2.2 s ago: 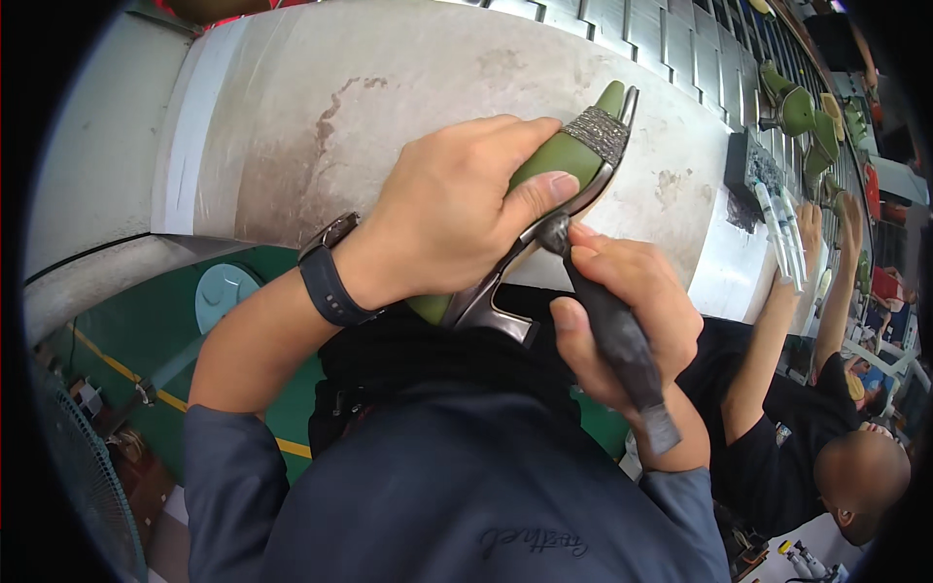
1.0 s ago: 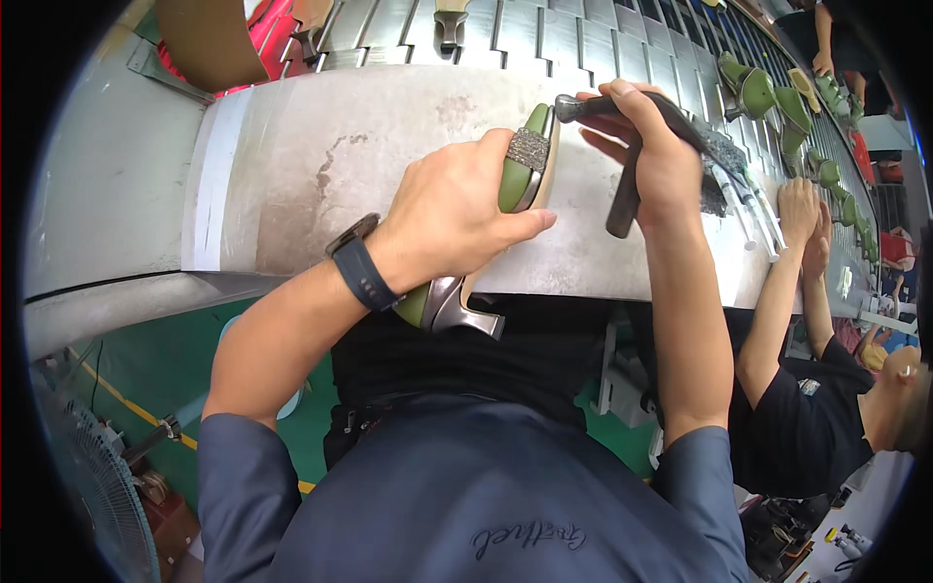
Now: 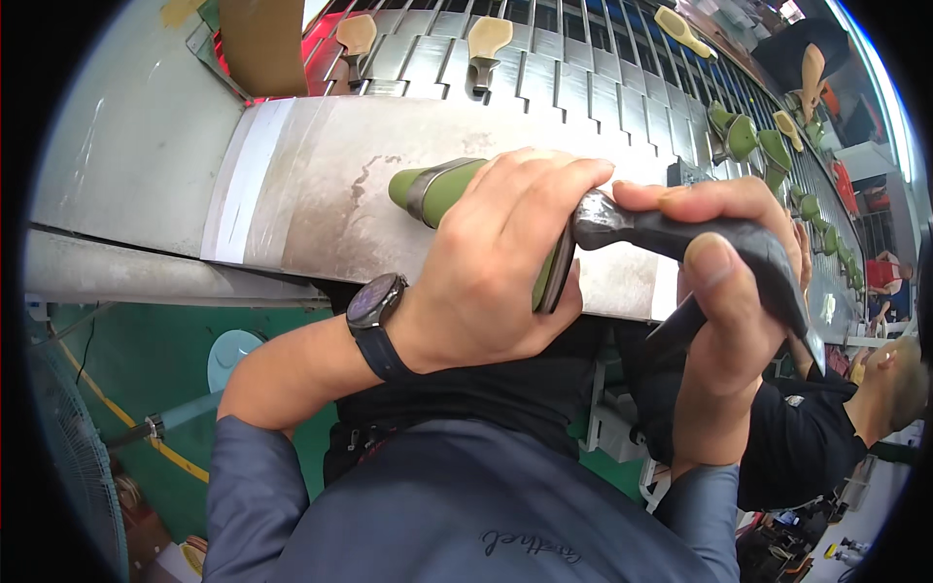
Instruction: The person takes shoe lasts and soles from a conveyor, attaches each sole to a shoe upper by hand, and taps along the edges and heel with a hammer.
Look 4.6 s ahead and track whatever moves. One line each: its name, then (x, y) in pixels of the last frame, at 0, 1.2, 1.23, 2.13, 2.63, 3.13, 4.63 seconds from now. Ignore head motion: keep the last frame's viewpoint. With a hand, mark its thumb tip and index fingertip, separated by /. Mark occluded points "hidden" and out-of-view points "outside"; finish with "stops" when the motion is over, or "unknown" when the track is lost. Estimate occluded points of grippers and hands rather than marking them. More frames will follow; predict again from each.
dark cobbler's hammer: (729, 251) (590, 235) (589, 233) (556, 393) (576, 287) (580, 208) (638, 233)
silver heeled sandal on green last: (488, 219) (448, 233) (447, 234) (458, 234) (451, 238) (460, 251) (459, 236)
left hand: (556, 247)/(604, 163) (489, 297)/(465, 251) (485, 294)/(465, 252) (474, 280)/(470, 255) (473, 280)/(466, 260) (480, 294)/(475, 272) (493, 297)/(469, 259)
right hand: (703, 246)/(669, 203) (543, 242)/(530, 223) (540, 243)/(528, 223) (504, 391)/(507, 350) (536, 284)/(538, 255) (532, 205)/(530, 206) (628, 218)/(612, 193)

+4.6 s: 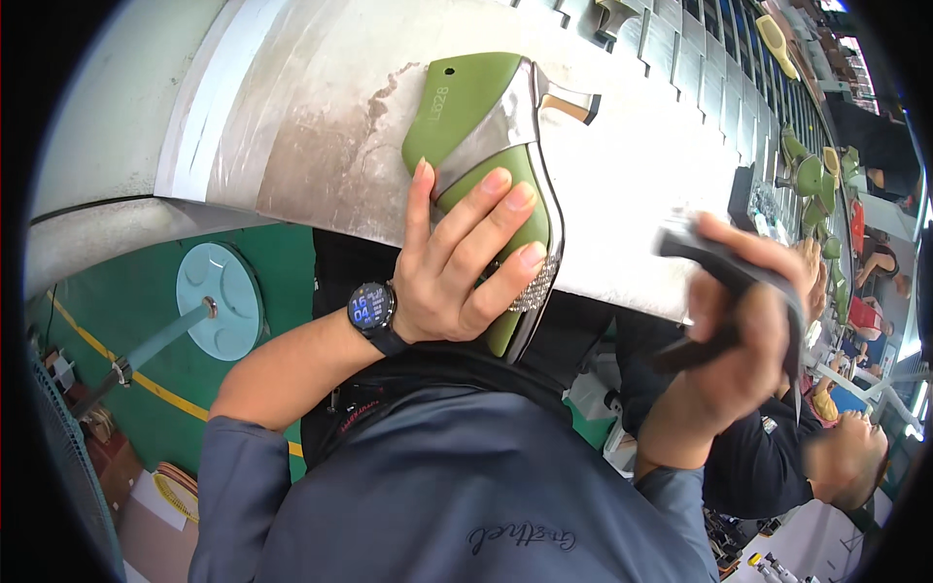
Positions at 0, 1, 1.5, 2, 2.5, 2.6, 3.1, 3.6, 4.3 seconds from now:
dark cobbler's hammer: (744, 284) (678, 209) stops
silver heeled sandal on green last: (493, 182) (452, 204) (760, 102) (773, 160) stops
tan sole with heel: hidden outside outside outside (625, 23) (632, 20) (605, 17) (593, 25) (602, 79)
silver sandal upper on green last: hidden outside outside outside outside outside outside outside (396, 65)
left hand: (536, 280)/(534, 245) (313, 154)/(368, 94) (429, 174)/(427, 131) outside (573, 38)/(591, 16) (561, 34)/(589, 11) outside outside (297, 126)/(278, 75)
right hand: (758, 283)/(742, 234) (645, 263)/(548, 209) (777, 84)/(782, 92) (527, 77)/(527, 64) (571, 33)/(577, 15) (577, 36)/(569, 27) (550, 98)/(560, 77) (532, 93)/(542, 66) (541, 88)/(552, 74)

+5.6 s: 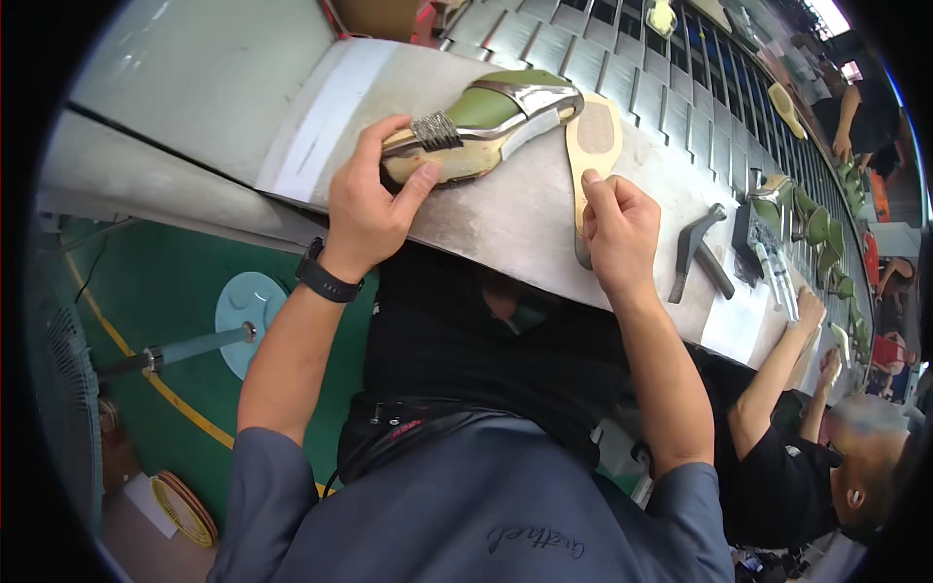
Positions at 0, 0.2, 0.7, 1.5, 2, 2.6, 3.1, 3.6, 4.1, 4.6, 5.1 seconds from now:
tan sole with heel: (593, 163) (595, 171) (596, 334) (650, 319) (644, 327) (685, 310) (625, 379) (678, 266) (708, 244) (703, 247) (558, 316)
silver sandal upper on green last: (484, 127) (441, 134) (523, 85) (646, 256) (642, 243) (636, 302) (669, 319) (611, 241) (638, 245) (643, 249) (641, 287)
left hand: (432, 160)/(409, 115) (402, 141)/(373, 94) (539, 1)/outside (735, 353)/(717, 190) (709, 271)/(729, 205) (721, 198)/(742, 190) (692, 306)/(679, 278) (709, 65)/(755, 142) (733, 121)/(749, 116) (725, 196)/(742, 123) (616, 164)/(620, 180)
right hand: (588, 176)/(588, 214) (596, 238)/(612, 217) (589, 347)/(576, 338) (625, 331)/(590, 346) (630, 342)/(580, 330) (673, 318)/(627, 316) (569, 384)/(559, 394) (682, 276)/(630, 268) (719, 249)/(677, 233) (716, 254)/(668, 235) (558, 341)/(585, 359)

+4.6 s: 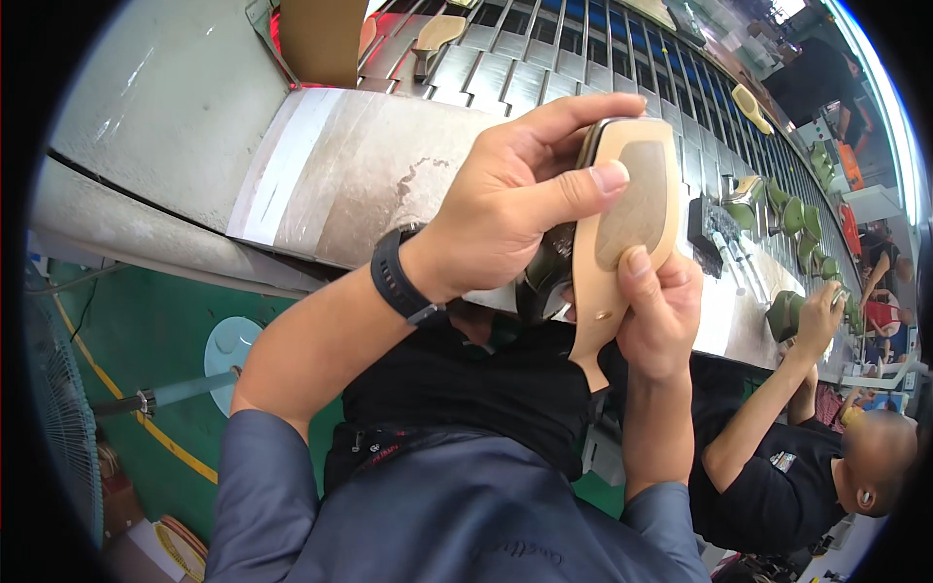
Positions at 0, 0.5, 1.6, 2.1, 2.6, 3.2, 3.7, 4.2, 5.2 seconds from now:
tan sole with heel: (622, 236) (474, 316) (577, 230) (472, 215) (602, 285) (534, 306) (537, 319) (539, 319) (551, 296)
silver sandal upper on green last: (560, 248) (525, 272) (517, 265) (519, 204) (610, 274) (509, 285) (515, 289) (515, 293) (520, 269)
left hand: (623, 180)/(644, 109) (472, 169)/(512, 185) (590, 94)/(610, 88) (449, 72)/(499, 52) (654, 137)/(668, 128) (517, 138)/(553, 186) (538, 156)/(568, 205) (545, 156)/(572, 204) (597, 169)/(588, 176)
right hand: (642, 242)/(594, 234) (491, 345)/(523, 360) (587, 271)/(563, 276) (510, 260)/(504, 287) (631, 249)/(639, 177) (550, 326)/(578, 269) (562, 267)/(576, 247) (569, 261)/(581, 235) (550, 213)/(556, 203)

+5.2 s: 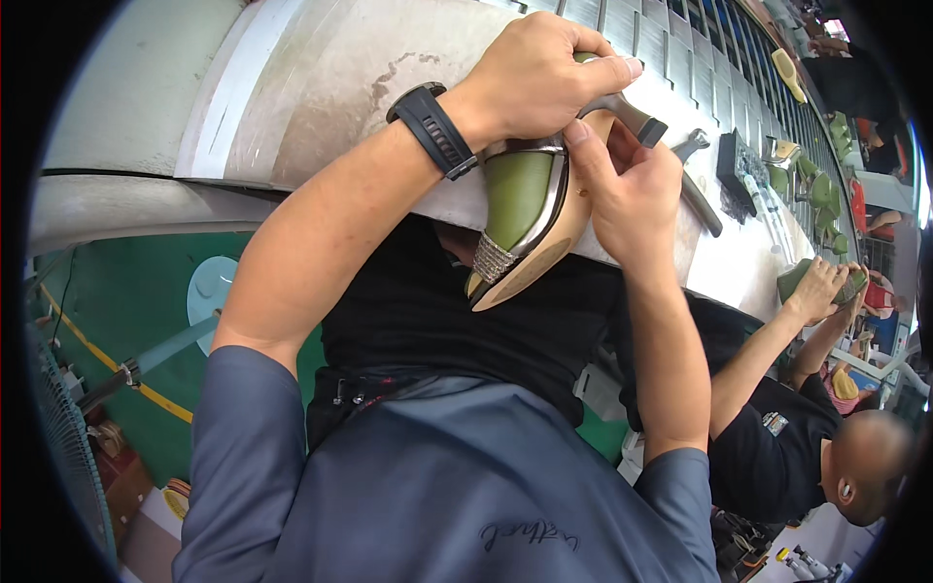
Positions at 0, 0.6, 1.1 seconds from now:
tan sole with heel: (561, 226) (559, 217) (556, 206)
left hand: (629, 73)/(613, 83) (618, 63)/(606, 79) (557, 24)/(559, 35)
right hand: (566, 120)/(570, 110) (570, 166)/(575, 128) (543, 118)/(555, 105)

